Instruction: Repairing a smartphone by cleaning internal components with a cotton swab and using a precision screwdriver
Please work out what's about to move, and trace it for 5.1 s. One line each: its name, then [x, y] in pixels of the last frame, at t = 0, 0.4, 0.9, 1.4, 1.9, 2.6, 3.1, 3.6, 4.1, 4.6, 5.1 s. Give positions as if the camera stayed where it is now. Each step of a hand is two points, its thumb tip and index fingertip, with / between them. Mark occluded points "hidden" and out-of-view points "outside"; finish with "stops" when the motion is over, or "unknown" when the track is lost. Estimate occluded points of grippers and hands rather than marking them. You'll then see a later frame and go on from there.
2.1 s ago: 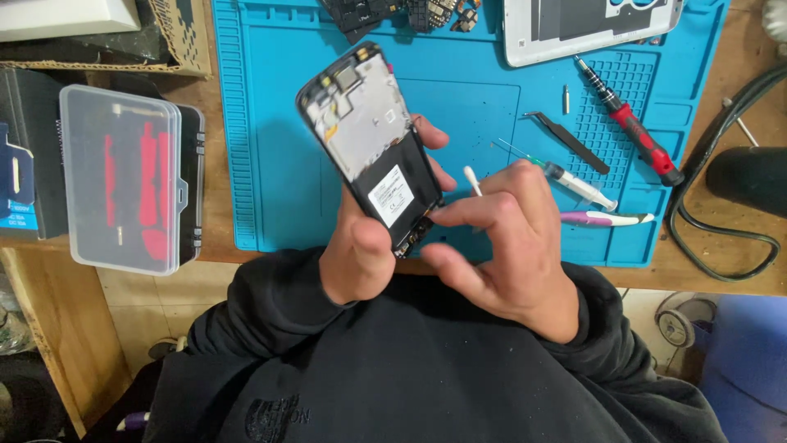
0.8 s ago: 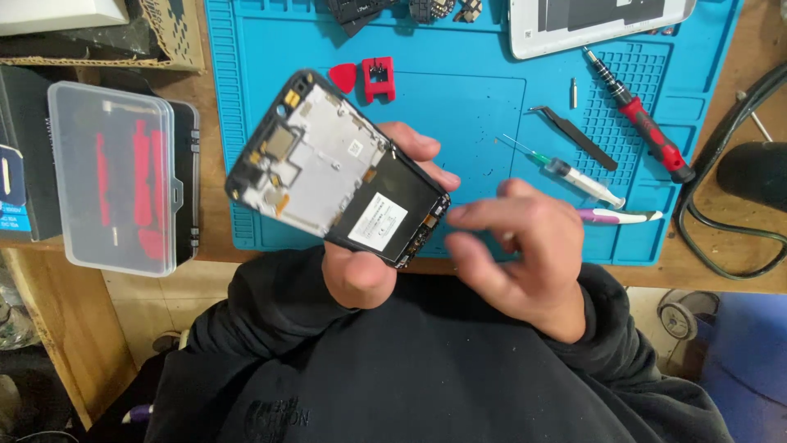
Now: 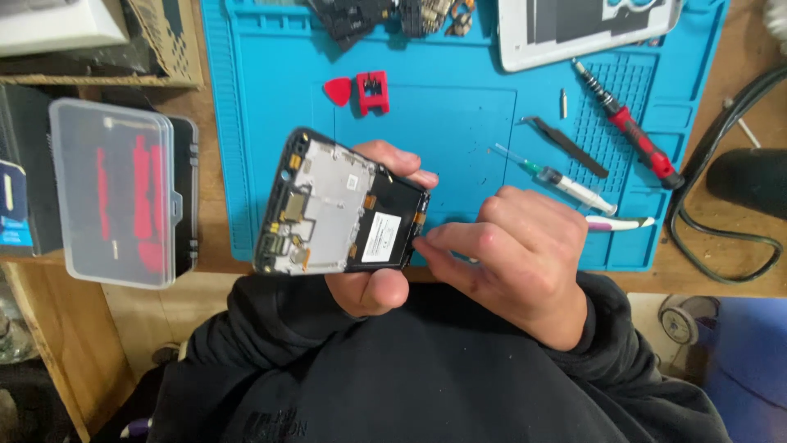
opened smartphone chassis with battery: [343, 207] [347, 199] [338, 193] [345, 189] [335, 179] [340, 175] [347, 160] [373, 161] [390, 141] [389, 143] [367, 151]
white cotton swab: [472, 260] [455, 259] [471, 251] [458, 257] [476, 245] [481, 243] [479, 222] [479, 236] [504, 221] [501, 222] [528, 229]
left hand: [397, 295]/[399, 162] [400, 283]/[396, 158] [386, 277]/[394, 157] [395, 267]/[402, 154] [367, 267]/[404, 155] [365, 264]/[411, 157] [375, 223]/[385, 187] [372, 224]/[402, 138] [427, 242]/[415, 149] [432, 244]/[406, 121] [438, 244]/[421, 171]
right hand: [416, 239]/[443, 237] [417, 233]/[434, 236] [416, 232]/[437, 225] [423, 218]/[435, 229] [422, 230]/[439, 220] [421, 236]/[441, 226] [426, 239]/[457, 187] [441, 245]/[468, 239] [472, 223]/[481, 221] [475, 221]/[484, 222] [459, 218]/[487, 192]

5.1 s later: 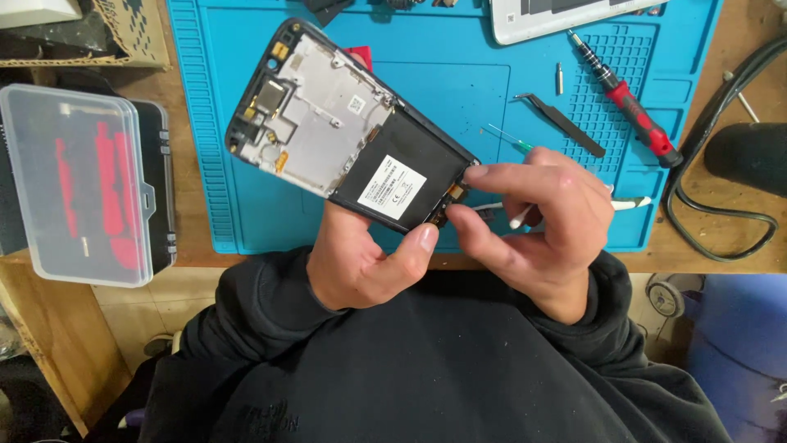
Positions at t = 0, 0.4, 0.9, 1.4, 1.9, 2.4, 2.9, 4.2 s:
opened smartphone chassis with battery: [350, 135] [342, 161] [340, 201] [338, 236] [390, 257] [330, 194] [331, 158] [359, 212]
white cotton swab: [524, 215] [530, 225] [509, 227] [520, 232] [512, 226] [519, 225] [514, 235] [556, 239]
left hand: [429, 233]/[410, 156] [433, 239]/[419, 171] [431, 227]/[326, 148] [440, 226]/[395, 192] [437, 211]/[343, 195] [425, 228]/[375, 145] [398, 224]/[347, 151] [427, 251]/[341, 111]
right hand: [451, 206]/[480, 177] [448, 214]/[474, 181] [446, 197]/[464, 181] [449, 218]/[460, 203] [451, 207]/[468, 210] [444, 215]/[468, 193] [437, 229]/[467, 202] [488, 240]/[507, 223]

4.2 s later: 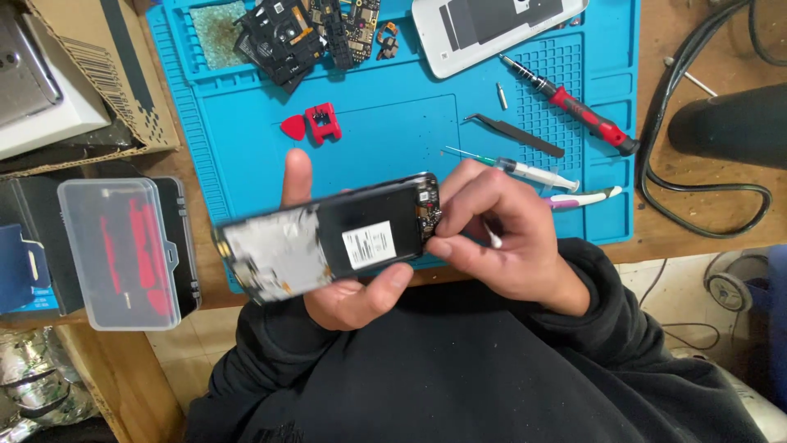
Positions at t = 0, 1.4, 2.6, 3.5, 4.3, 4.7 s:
opened smartphone chassis with battery: [327, 237] [386, 282] [374, 272] [336, 227] [330, 224] [292, 214]
white cotton swab: [492, 235] [494, 209] [487, 207] [489, 238] [469, 236] [406, 190]
left hand: [395, 264]/[299, 158] [437, 237]/[387, 258] [432, 242]/[380, 245] [362, 274]/[364, 186] [331, 264]/[363, 184] [279, 257]/[306, 166]
right hand: [433, 245]/[448, 228] [427, 226]/[449, 219] [435, 215]/[447, 212] [435, 258]/[444, 244] [431, 236]/[444, 234] [419, 206]/[405, 185]

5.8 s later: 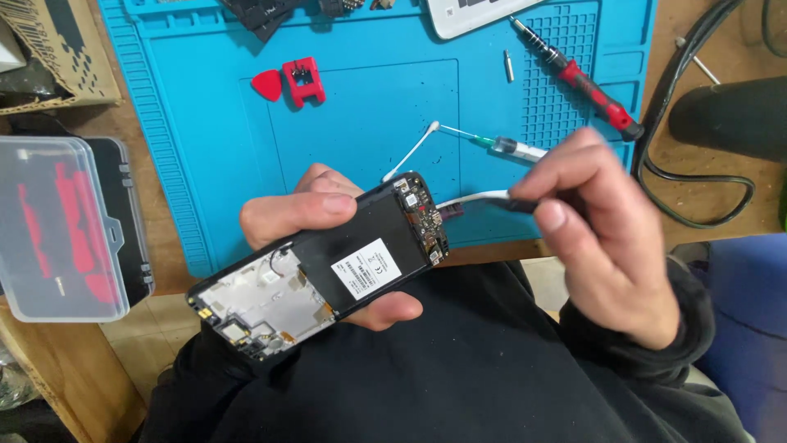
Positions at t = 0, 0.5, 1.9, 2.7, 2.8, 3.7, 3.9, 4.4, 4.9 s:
opened smartphone chassis with battery: [322, 266] [339, 269] [358, 269] [356, 269] [353, 268] [362, 270] [361, 270] [355, 262] [315, 216]
black curved tweezers: [523, 206] [506, 227] [514, 227] [503, 229] [502, 228] [504, 228] [503, 225] [497, 224] [511, 229]
left hand: [419, 307]/[333, 208] [446, 288]/[350, 224] [449, 279]/[368, 218] [448, 279]/[368, 225] [445, 283]/[364, 222] [450, 275]/[375, 230] [449, 277]/[374, 228] [445, 277]/[362, 220] [315, 296]/[359, 163]
right hand: [547, 206]/[526, 188] [506, 228]/[492, 217] [497, 229]/[498, 218] [482, 215]/[497, 222] [482, 215]/[496, 223] [490, 212]/[489, 220] [493, 209]/[492, 219] [483, 211]/[492, 220] [496, 245]/[502, 213]

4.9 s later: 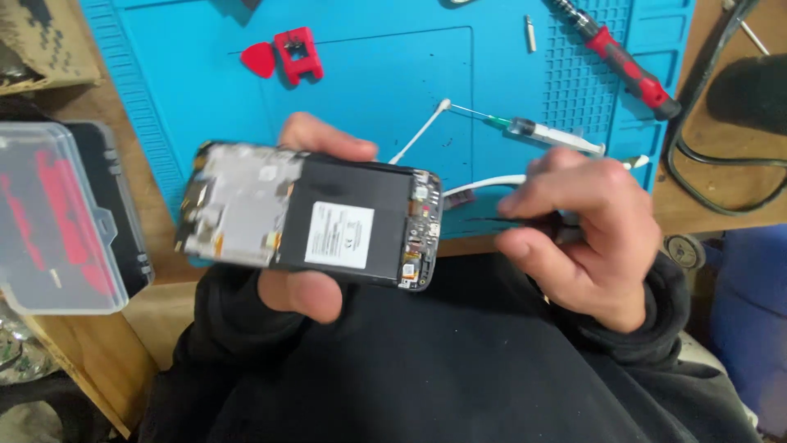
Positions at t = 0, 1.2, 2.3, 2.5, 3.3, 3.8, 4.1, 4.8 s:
opened smartphone chassis with battery: [310, 214] [321, 198] [331, 213] [333, 214] [333, 224] [339, 242] [341, 247] [343, 247]
black curved tweezers: [529, 223] [483, 241] [497, 242] [499, 243] [497, 255] [509, 266] [516, 266] [522, 272]
left hand: [309, 308]/[359, 150] [320, 264]/[383, 154] [385, 292]/[377, 154] [381, 288]/[381, 156] [387, 299]/[387, 165] [398, 322]/[393, 186] [400, 333]/[391, 193] [405, 329]/[398, 195]
right hand: [511, 241]/[518, 204] [461, 258]/[458, 222] [491, 255]/[493, 218] [492, 253]/[491, 224] [481, 261]/[481, 240] [489, 266]/[478, 272] [491, 279]/[482, 283] [476, 291]/[479, 297]

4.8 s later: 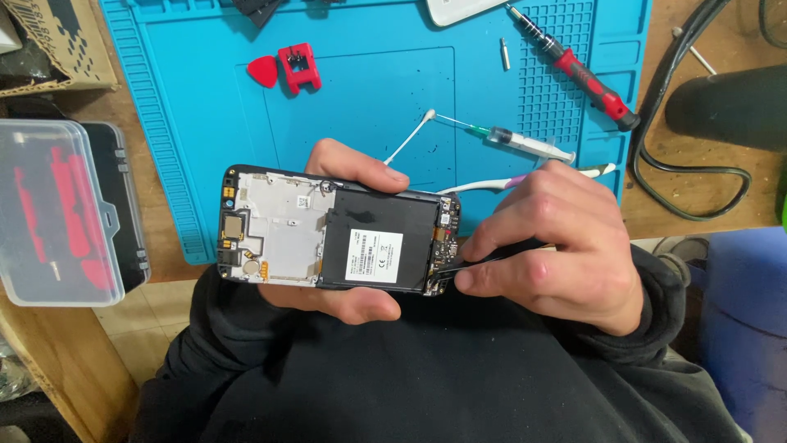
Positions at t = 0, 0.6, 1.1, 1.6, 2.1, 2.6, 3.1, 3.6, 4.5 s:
opened smartphone chassis with battery: [337, 230] [339, 231] [340, 232] [334, 222] [274, 209] [279, 215] [282, 219] [255, 181] [261, 177]
black curved tweezers: [498, 255] [497, 249] [497, 250] [497, 248] [446, 259] [440, 235] [436, 231] [569, 152] [462, 147]
left hand: [392, 307]/[387, 186] [391, 309]/[387, 186] [392, 312]/[386, 188] [368, 295]/[394, 184] [191, 225]/[385, 201] [199, 222]/[381, 202] [202, 229]/[390, 207] [161, 205]/[302, 88] [165, 192]/[297, 67]
right hand: [458, 273]/[461, 279] [462, 264]/[462, 272] [464, 273]/[463, 277] [493, 257]/[500, 249] [425, 277]/[421, 262] [408, 260]/[406, 263] [399, 267]/[393, 244] [540, 138]/[547, 132] [578, 101]/[601, 70]

